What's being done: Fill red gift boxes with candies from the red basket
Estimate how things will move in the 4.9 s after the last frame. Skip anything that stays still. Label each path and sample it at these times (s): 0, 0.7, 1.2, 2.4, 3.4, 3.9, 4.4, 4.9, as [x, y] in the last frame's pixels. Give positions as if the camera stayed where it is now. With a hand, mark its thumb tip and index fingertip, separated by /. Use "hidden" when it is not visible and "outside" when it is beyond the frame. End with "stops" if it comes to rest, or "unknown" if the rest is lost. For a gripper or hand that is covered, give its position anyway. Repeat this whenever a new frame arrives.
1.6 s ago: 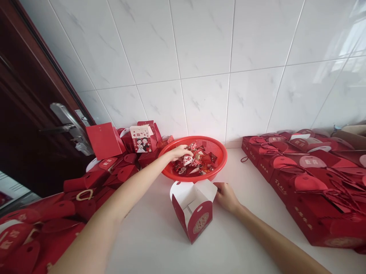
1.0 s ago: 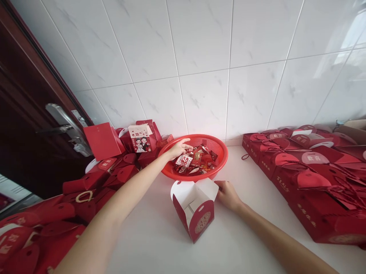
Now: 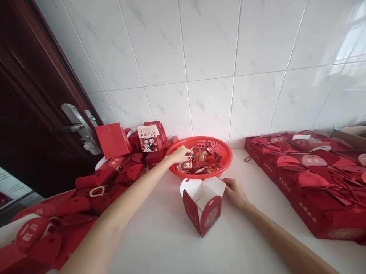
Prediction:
bunch of red and white candy packets: [188, 161] [188, 160] [209, 143] [218, 143] [216, 144] [213, 145] [211, 144] [216, 144]
left hand: [186, 159]/[192, 154] [187, 162]/[191, 154] [206, 144]/[206, 136] [199, 171]/[202, 169] [201, 146]/[200, 145] [204, 145]/[203, 145] [206, 145]/[203, 150] [190, 164]/[192, 165]
right hand: [219, 179]/[228, 189] [221, 178]/[227, 190] [209, 143]/[212, 144] [215, 142]/[216, 140] [212, 145]/[211, 143] [206, 150]/[209, 143] [205, 147]/[206, 143] [208, 147]/[208, 144]

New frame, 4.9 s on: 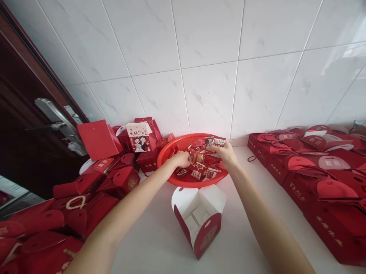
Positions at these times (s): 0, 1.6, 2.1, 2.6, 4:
bunch of red and white candy packets: [216, 144] [220, 143] [217, 145] [225, 141] [224, 141]
right hand: [206, 148]/[207, 144] [210, 145]/[212, 142] [209, 146]/[211, 143] [215, 142]/[216, 141] [215, 141]/[217, 140]

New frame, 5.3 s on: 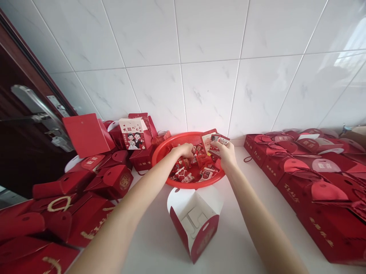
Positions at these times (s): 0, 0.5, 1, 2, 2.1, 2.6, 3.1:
tan and red snack packet: [208, 140] [208, 141] [202, 173] stops
left hand: [191, 162]/[190, 157] [193, 131]/[188, 136] [198, 128]/[194, 134] unknown
right hand: [212, 142]/[212, 141] [211, 143]/[212, 141] [205, 145]/[204, 141] [210, 142]/[211, 140] [211, 142]/[211, 140] [214, 140]/[214, 138] [213, 141]/[213, 138]

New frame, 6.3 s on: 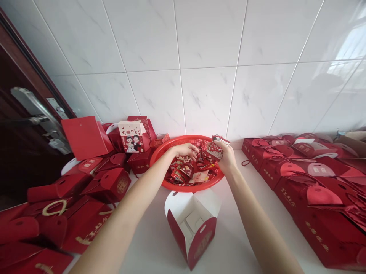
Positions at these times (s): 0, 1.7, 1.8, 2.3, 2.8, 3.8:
bunch of red and white candy packets: [217, 148] [228, 171] [230, 169] [231, 165] [230, 164] [224, 164]
left hand: [195, 157]/[200, 153] [184, 183]/[192, 172] [188, 176]/[194, 165] [175, 177]/[178, 179] [173, 183]/[180, 177] [193, 168]/[193, 157]
right hand: [214, 141]/[213, 142] [222, 183]/[222, 172] [222, 179]/[221, 169] [224, 173]/[222, 166] [221, 172]/[219, 165] [216, 166]/[217, 163]

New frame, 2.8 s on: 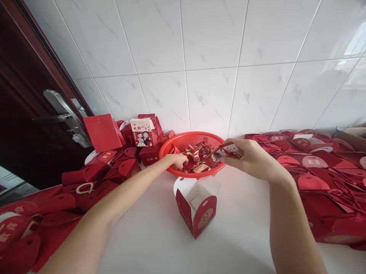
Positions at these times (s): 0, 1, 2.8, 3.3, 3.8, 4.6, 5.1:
red gift box with white interior: [196, 205] [196, 205] [203, 221] [200, 217] [198, 212] [193, 208] [193, 208]
bunch of red and white candy packets: [228, 151] [222, 151] [200, 192] [199, 187] [198, 199] [190, 212] [191, 211]
left hand: [179, 173]/[184, 169] [197, 157]/[197, 149] [180, 224]/[183, 209] unknown
right hand: [220, 157]/[219, 153] [216, 152]/[217, 152] [195, 208]/[191, 195] [198, 193]/[194, 182] [198, 194]/[190, 200] [200, 215]/[204, 222] [203, 222]/[203, 223]

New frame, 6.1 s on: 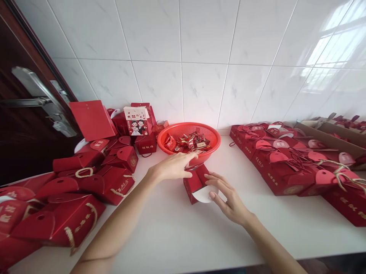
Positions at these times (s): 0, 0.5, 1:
left hand: [192, 176]/[198, 160] [198, 172]/[190, 177] [197, 185]/[191, 181]
right hand: [210, 194]/[203, 185] [209, 178]/[208, 168] [210, 174]/[205, 173]

